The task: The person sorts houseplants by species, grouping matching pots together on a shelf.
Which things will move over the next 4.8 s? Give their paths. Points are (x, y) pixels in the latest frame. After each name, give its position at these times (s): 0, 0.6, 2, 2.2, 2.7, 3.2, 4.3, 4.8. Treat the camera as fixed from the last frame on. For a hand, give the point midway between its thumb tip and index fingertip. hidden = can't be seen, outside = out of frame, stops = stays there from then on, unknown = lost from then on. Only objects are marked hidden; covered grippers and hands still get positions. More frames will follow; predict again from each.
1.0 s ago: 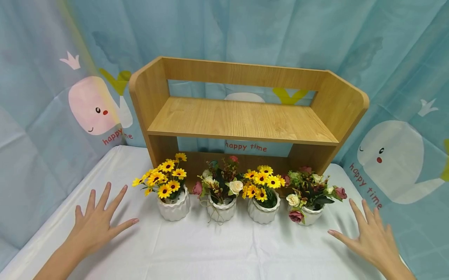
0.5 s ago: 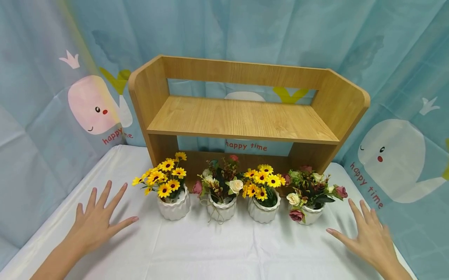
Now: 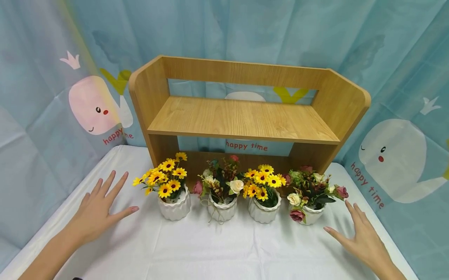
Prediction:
white pot of mauve and cream roses: (311, 200) (311, 200) (311, 200) (311, 200) (311, 201) (311, 201) (315, 203) (323, 199)
left hand: (126, 191) (132, 169) (145, 126) stops
right hand: (335, 213) (329, 216) (311, 217) (311, 216) (309, 217) (308, 216) (317, 219) (327, 217)

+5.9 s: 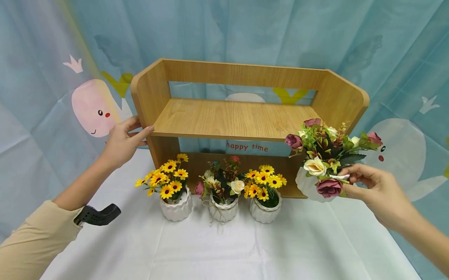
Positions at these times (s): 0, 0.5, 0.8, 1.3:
white pot of mauve and cream roses: (324, 165) (312, 140) (301, 127) (280, 107)
right hand: (336, 185) (323, 158) (313, 143) (291, 125)

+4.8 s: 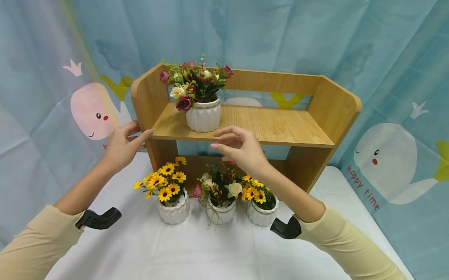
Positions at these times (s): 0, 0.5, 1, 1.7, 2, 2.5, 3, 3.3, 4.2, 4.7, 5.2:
right hand: (209, 141) (211, 175) (208, 205) (211, 214) (211, 214) (211, 215) (210, 215) (210, 216) (211, 215) (214, 215) (216, 216)

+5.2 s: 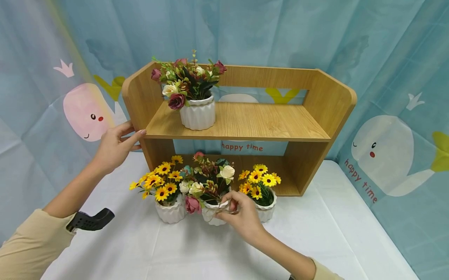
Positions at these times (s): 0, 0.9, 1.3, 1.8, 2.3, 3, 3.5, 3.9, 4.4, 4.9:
twine-tied white pot of mixed roses: (213, 192) (220, 188) (228, 179) (237, 160) (252, 133) (266, 101) (270, 89) (273, 87) (274, 94) (274, 95)
right hand: (213, 214) (227, 210) (236, 202) (248, 182) (261, 155) (270, 120) (272, 104) (276, 99) (277, 106) (278, 107)

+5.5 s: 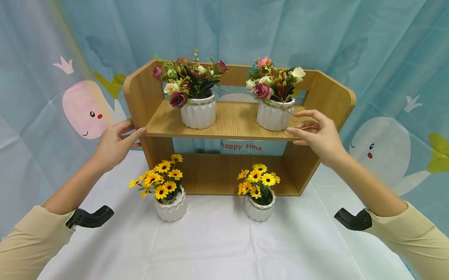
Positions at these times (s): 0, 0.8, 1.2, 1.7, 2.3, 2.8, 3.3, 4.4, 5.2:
white pot of yellow sunflowers: (259, 194) (259, 194) (259, 194) (259, 194) (259, 194) (259, 194) (259, 195) (257, 194) (248, 191)
right hand: (288, 122) (284, 159) (277, 171) (272, 187) (264, 198) (261, 202) (259, 204) (258, 201) (250, 198)

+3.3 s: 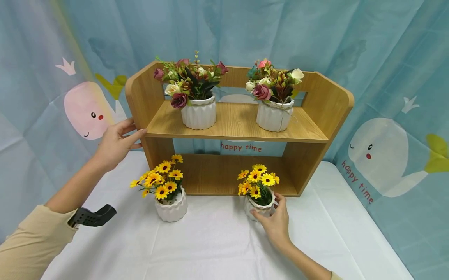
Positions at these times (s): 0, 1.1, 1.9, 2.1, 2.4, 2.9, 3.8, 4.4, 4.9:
white pot of yellow sunflowers: (259, 194) (257, 193) (247, 191) (248, 191) (245, 188) (235, 181) (215, 167) (207, 166) (202, 168)
right hand: (259, 204) (258, 201) (250, 199) (248, 201) (246, 200) (235, 194) (214, 178) (204, 175) (199, 178)

